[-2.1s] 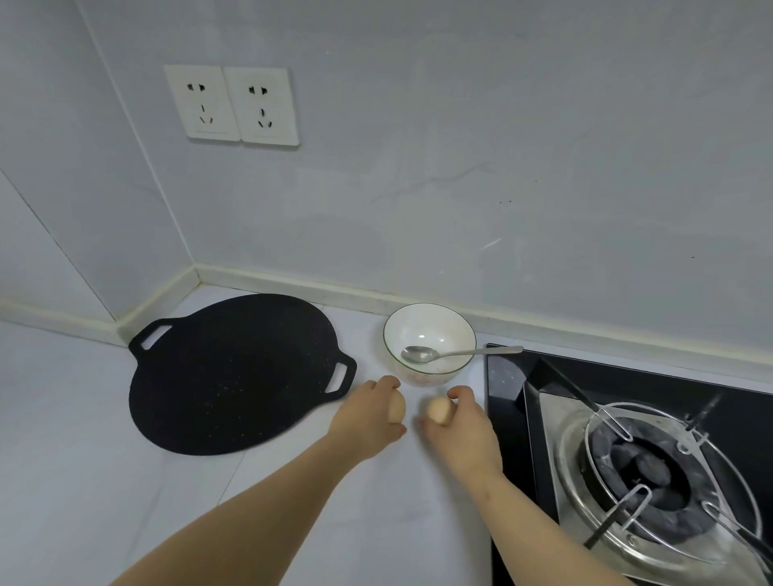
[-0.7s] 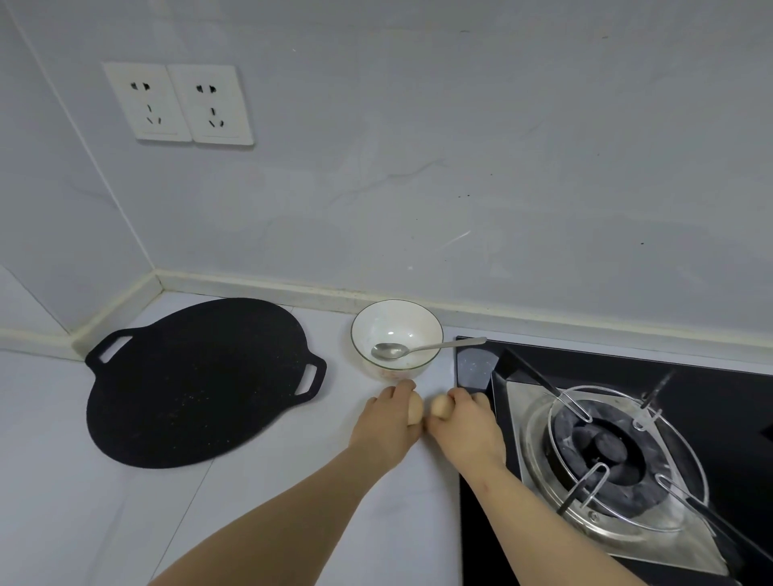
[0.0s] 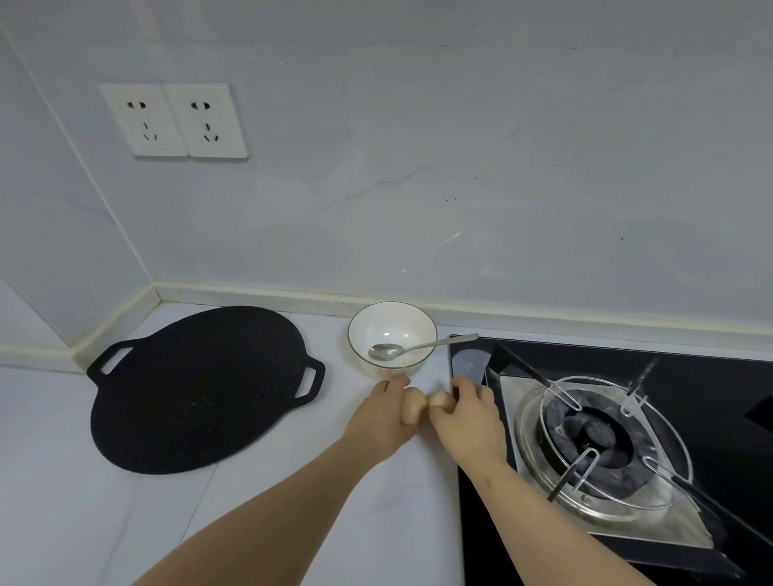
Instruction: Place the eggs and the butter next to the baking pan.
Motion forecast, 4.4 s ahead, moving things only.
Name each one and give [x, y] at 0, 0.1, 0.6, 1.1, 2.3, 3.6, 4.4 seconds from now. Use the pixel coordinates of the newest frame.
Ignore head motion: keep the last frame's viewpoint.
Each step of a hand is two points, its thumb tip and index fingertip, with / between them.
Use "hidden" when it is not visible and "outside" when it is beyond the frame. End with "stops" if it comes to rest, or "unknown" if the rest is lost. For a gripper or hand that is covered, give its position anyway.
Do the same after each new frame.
pale egg: hidden hidden hidden outside outside outside [320, 408]
brown egg: hidden hidden outside outside outside outside [381, 417]
left hand: [416, 415]/[406, 373] [411, 423]/[403, 374] [293, 437]/[283, 393] outside outside outside [329, 417]/[325, 385]
right hand: [437, 402]/[451, 375] [438, 401]/[453, 374] [313, 436]/[324, 394] outside outside outside [374, 424]/[382, 390]

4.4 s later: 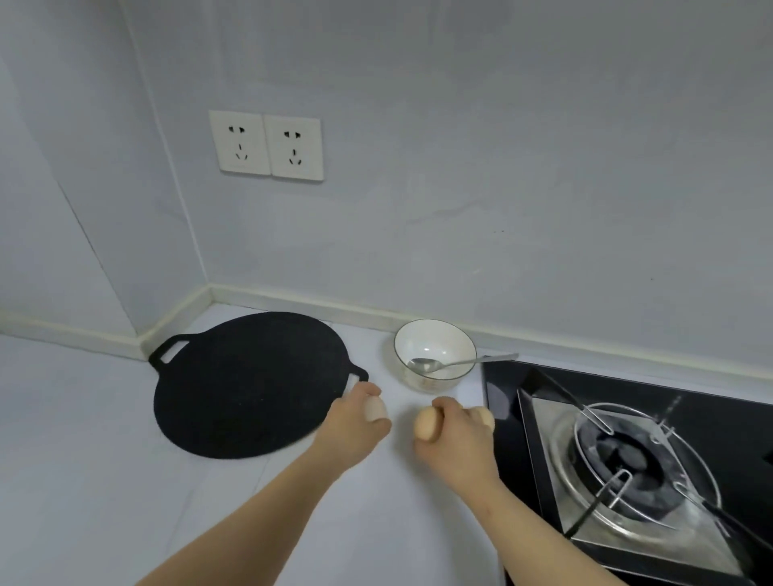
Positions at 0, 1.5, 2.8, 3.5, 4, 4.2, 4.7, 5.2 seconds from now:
pale egg: [374, 408] [395, 402] stops
blue and gold butter packet: outside outside outside outside outside outside [243, 505] [390, 476]
blue and gold butter packet: outside outside outside outside outside outside [389, 527] [463, 489]
left hand: [383, 417]/[378, 388] [407, 406]/[400, 379] outside outside outside outside [249, 514]/[241, 492] [381, 486]/[382, 466]
right hand: [425, 428]/[430, 398] [415, 411]/[421, 387] outside outside outside outside [376, 523]/[376, 526] [467, 497]/[468, 485]

